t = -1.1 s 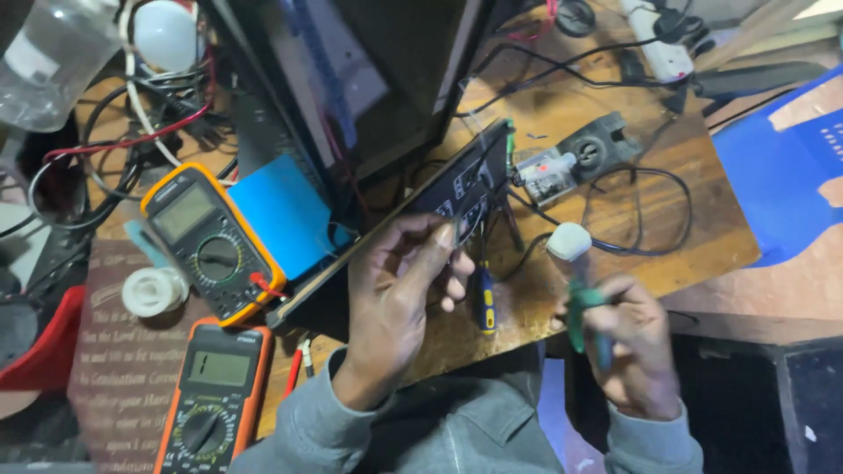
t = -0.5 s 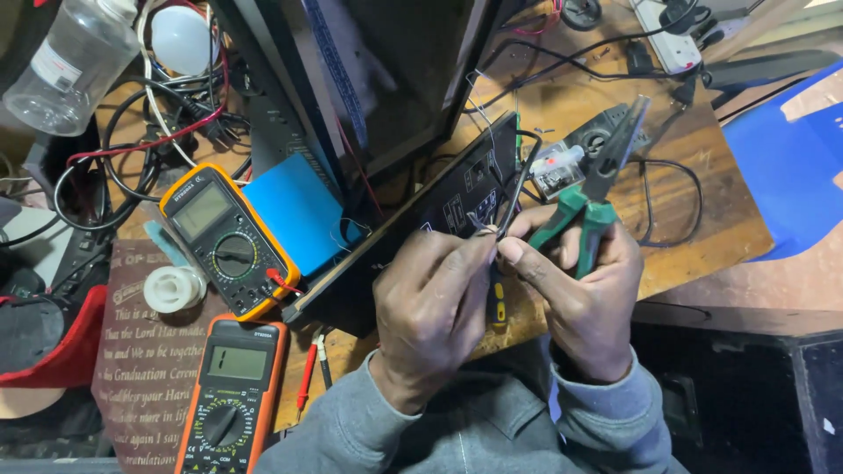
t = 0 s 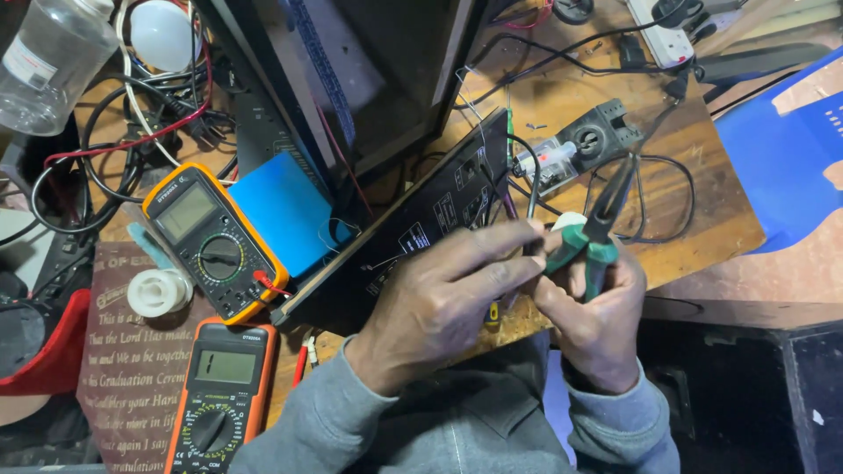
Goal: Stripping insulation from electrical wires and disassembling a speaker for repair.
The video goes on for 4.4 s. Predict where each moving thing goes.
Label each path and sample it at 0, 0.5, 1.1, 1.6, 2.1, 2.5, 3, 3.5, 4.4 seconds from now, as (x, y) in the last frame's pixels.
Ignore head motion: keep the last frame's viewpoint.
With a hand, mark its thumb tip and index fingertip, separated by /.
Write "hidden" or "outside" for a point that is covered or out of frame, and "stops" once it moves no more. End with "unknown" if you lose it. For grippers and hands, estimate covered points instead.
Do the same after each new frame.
green-handled pliers: (597, 230) (606, 247) (599, 260) (661, 264) (555, 266) (541, 275) (544, 269) (561, 267) (549, 276)
black power cord with white plug: (533, 230) (550, 267) (526, 216) (545, 238) (501, 217) (518, 229) (531, 251) stops
left hand: (512, 278)/(539, 263) (531, 278)/(536, 288) (515, 232)/(521, 227) (535, 255)/(544, 227) (499, 227)/(502, 213) (511, 239)/(516, 225) (513, 255)/(524, 256) (480, 278)/(521, 251) (449, 182)/(454, 142)
right hand: (532, 274)/(545, 261) (586, 246)/(600, 255) (575, 281)/(557, 295) (551, 239)/(582, 264) (548, 290)/(521, 291) (545, 296)/(537, 324) (548, 286)/(540, 308) (550, 281)/(547, 311) (579, 196)/(577, 209)

